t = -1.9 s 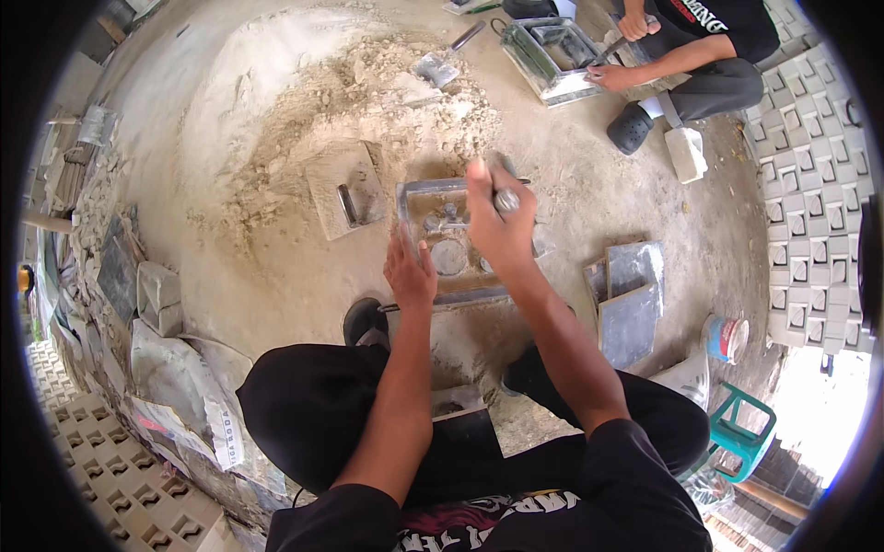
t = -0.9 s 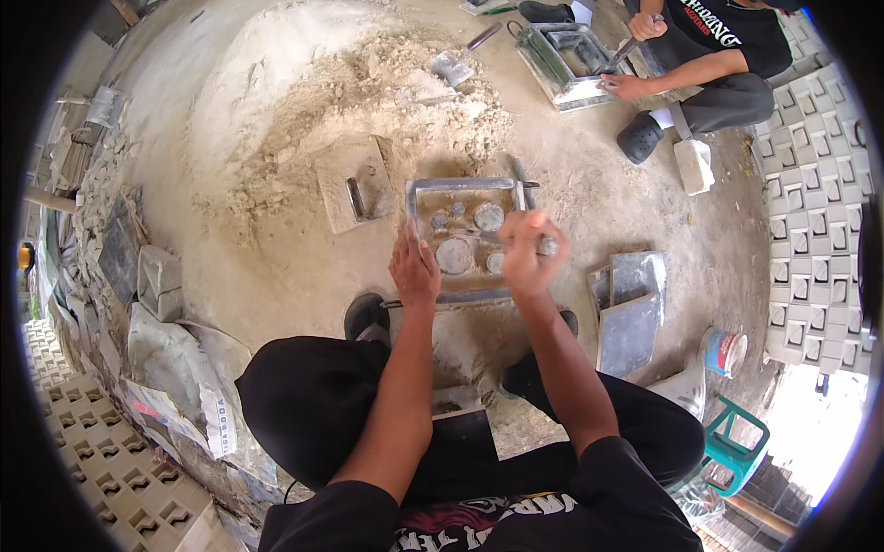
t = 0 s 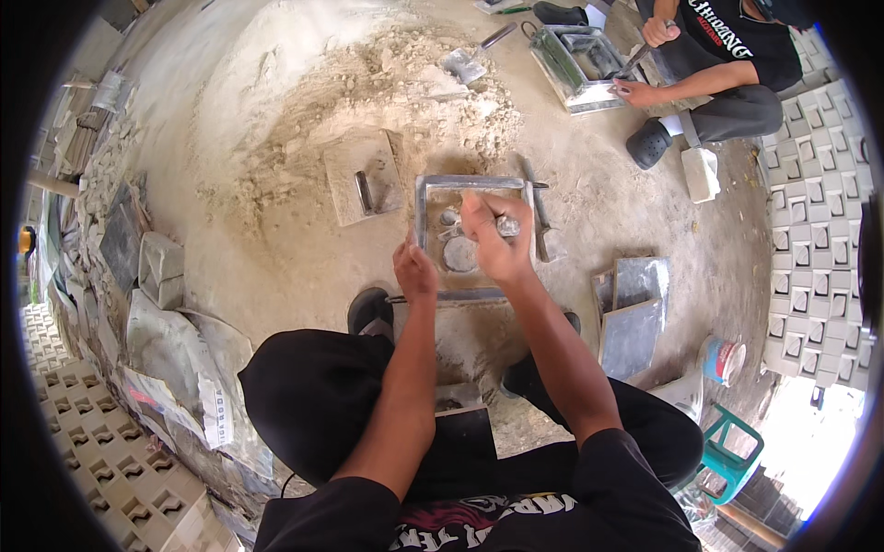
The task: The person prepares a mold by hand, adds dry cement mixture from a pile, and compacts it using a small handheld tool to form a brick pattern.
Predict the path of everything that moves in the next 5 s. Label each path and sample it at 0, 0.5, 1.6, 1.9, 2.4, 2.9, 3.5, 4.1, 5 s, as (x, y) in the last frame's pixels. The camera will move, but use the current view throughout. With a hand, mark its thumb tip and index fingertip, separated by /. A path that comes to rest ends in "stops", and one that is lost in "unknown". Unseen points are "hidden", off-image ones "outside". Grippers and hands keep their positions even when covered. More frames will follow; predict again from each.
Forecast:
metal hand tamper with flat head: (492, 228) (476, 222) (484, 180) (499, 176) (466, 173) (458, 161) (473, 168) (495, 172) (466, 182)
right hand: (463, 194)/(467, 224) (449, 217)/(460, 200) (509, 117)/(502, 155) (506, 119)/(498, 152) (460, 119)/(466, 157) (435, 115)/(447, 153) (455, 117)/(454, 149) (493, 117)/(489, 147) (437, 156)/(442, 161)

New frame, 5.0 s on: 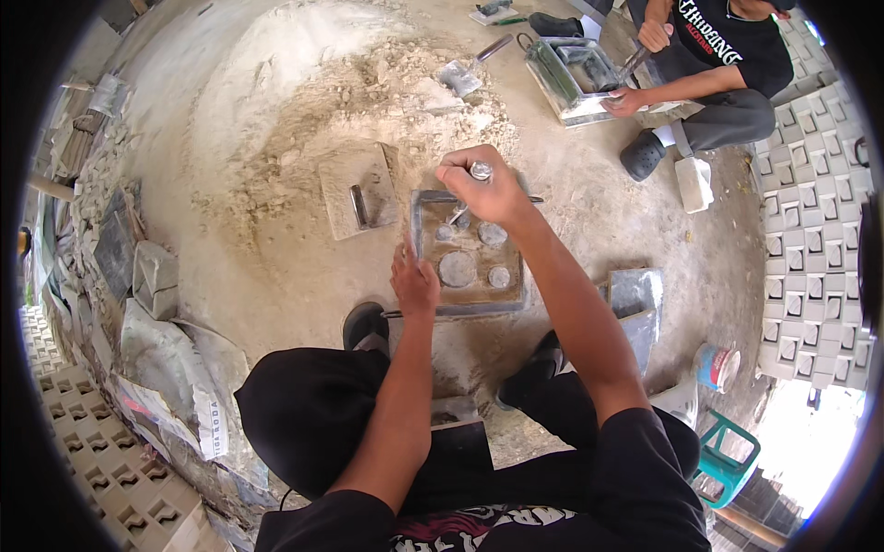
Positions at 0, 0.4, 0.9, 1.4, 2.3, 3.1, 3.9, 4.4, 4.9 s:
metal hand tamper with flat head: (466, 201) (491, 192) (538, 198) (550, 219) (591, 284) (556, 297) (545, 299) stops
left hand: (420, 263)/(406, 234) (422, 261)/(408, 234) (423, 260)/(407, 230) (421, 260)/(405, 233) (479, 271)/(464, 241) (476, 295)/(474, 262) (376, 247)/(364, 233) (313, 217)/(315, 218) (297, 232)/(299, 228)
right hand: (435, 173)/(440, 178) (483, 141)/(489, 173) (544, 159)/(538, 193) (578, 176)/(559, 204) (630, 325)/(620, 309) (553, 327)/(546, 322) (496, 256)/(496, 248) (357, 199)/(373, 204) (353, 170)/(358, 190)

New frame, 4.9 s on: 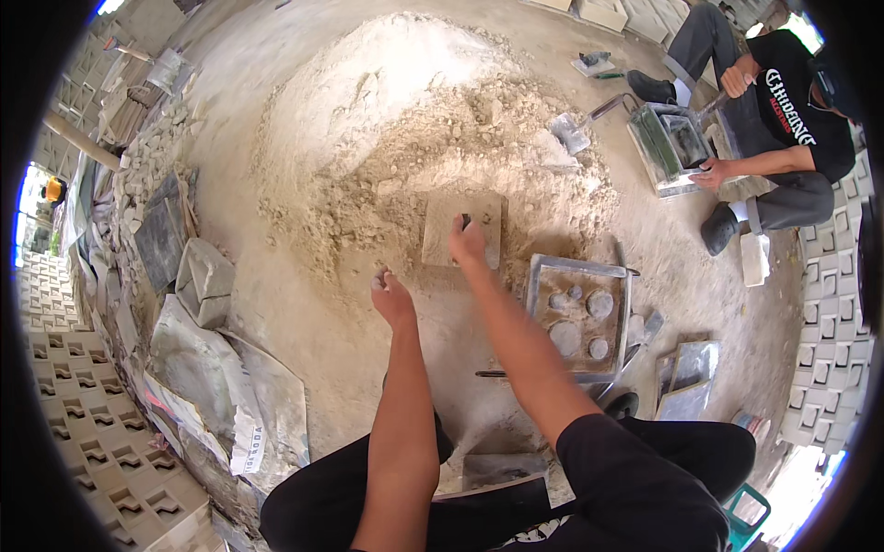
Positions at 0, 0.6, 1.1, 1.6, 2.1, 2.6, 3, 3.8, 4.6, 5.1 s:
rectangular float trowel with dark handle: (463, 229) (462, 255) (566, 319) (580, 312) (580, 295) (619, 315) (665, 336) (700, 343) stops
left hand: (385, 272)/(385, 267) (378, 249)/(390, 245) (524, 300)/(524, 305) (541, 283)/(543, 283) (539, 277)/(542, 275) (522, 268)/(524, 272) (581, 293)/(583, 265) (557, 302)/(559, 277) (609, 303)/(602, 277) (610, 302)/(605, 278)
right hand: (454, 216)/(454, 237) (461, 252)/(466, 263) (565, 307)/(561, 319) (605, 279)/(597, 287) (599, 267)/(594, 270) (633, 277)/(630, 289) (678, 302)/(674, 323) (719, 317)/(711, 334) (712, 319)/(706, 337) (712, 321)/(708, 342)

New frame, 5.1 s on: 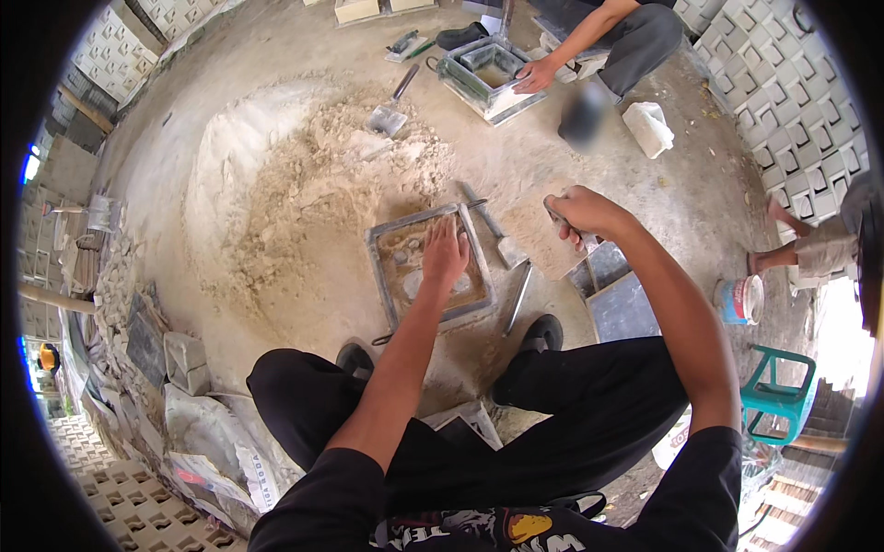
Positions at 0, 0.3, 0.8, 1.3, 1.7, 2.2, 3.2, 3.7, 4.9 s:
rectangular float trowel with dark handle: (546, 229) (538, 228) (442, 190) (336, 237) (339, 260) (334, 244) (441, 264) (427, 260) (475, 249)
left hand: (466, 236)/(455, 218) (444, 244)/(434, 223) (339, 213)/(329, 195) (285, 255)/(283, 254) (297, 274)/(292, 271) (285, 258)/(287, 259) (370, 245)/(389, 243) (382, 249)/(391, 258) (396, 272)/(383, 247)
right hand: (551, 202)/(565, 224) (540, 197)/(553, 219) (427, 176)/(430, 182) (322, 225)/(341, 234) (326, 245)/(339, 257) (324, 239)/(337, 249) (426, 266)/(456, 258) (399, 273)/(440, 262) (445, 257)/(477, 251)

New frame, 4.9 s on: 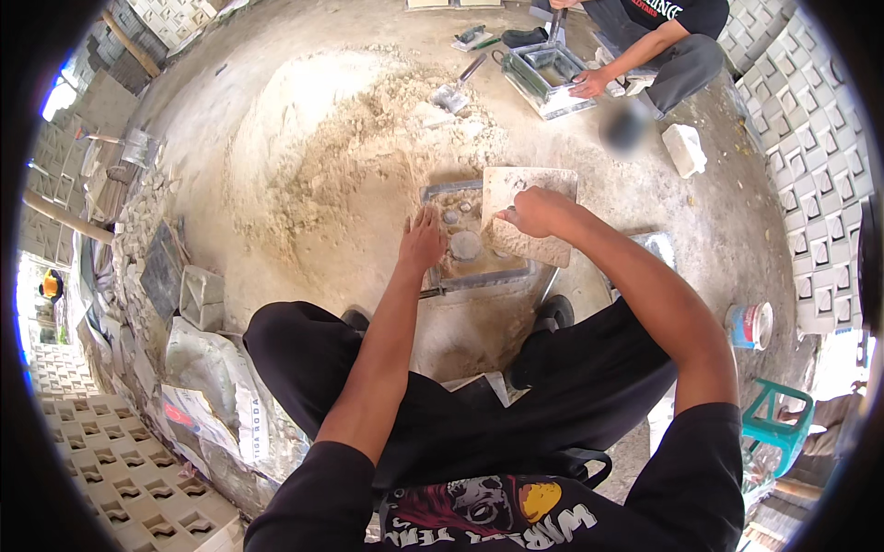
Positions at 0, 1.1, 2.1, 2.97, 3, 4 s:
rectangular float trowel with dark handle: (528, 215) (504, 213) (385, 216) (387, 187) (388, 185) (561, 231)
left hand: (443, 234)/(434, 209) (448, 290)/(445, 272) (334, 203)/(333, 209) (327, 207)/(331, 215) (327, 203)/(331, 211) (504, 205)/(502, 212)
right hand: (501, 216)/(527, 219) (475, 217)/(498, 217) (375, 206)/(383, 223) (384, 180)/(394, 198) (386, 178)/(396, 197) (543, 231)/(565, 228)

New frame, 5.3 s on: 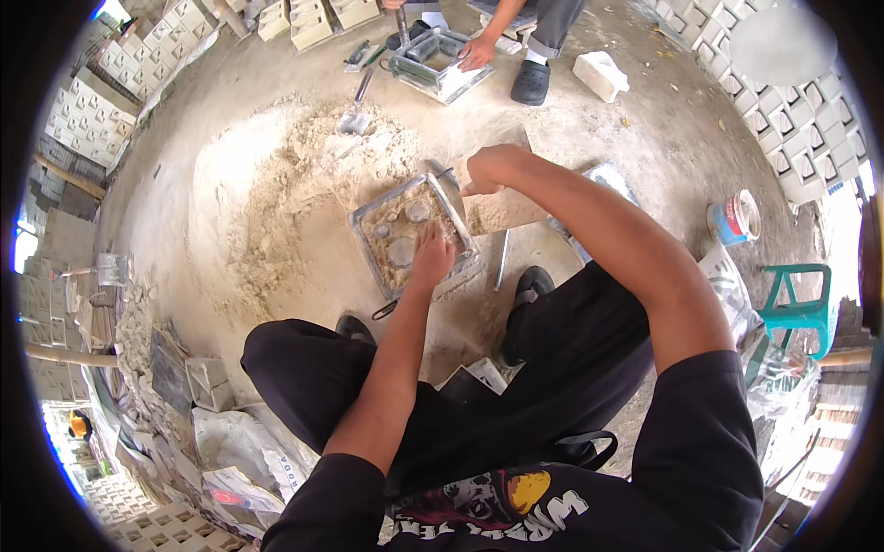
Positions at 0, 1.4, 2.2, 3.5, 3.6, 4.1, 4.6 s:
rectangular float trowel with dark handle: (499, 185) (337, 220) (337, 223) (421, 195) (445, 204) (459, 213) (413, 224)
left hand: (449, 244)/(439, 222) (284, 243)/(282, 242) (296, 278)/(295, 279) (360, 208)/(375, 211) (375, 207)/(387, 211) (403, 231)/(420, 239) (368, 252)/(393, 261)
right hand: (463, 196)/(490, 183) (321, 202)/(334, 221) (329, 215)/(338, 224) (415, 189)/(446, 192) (439, 203)/(463, 198) (468, 230)/(483, 218) (443, 248)/(449, 227)

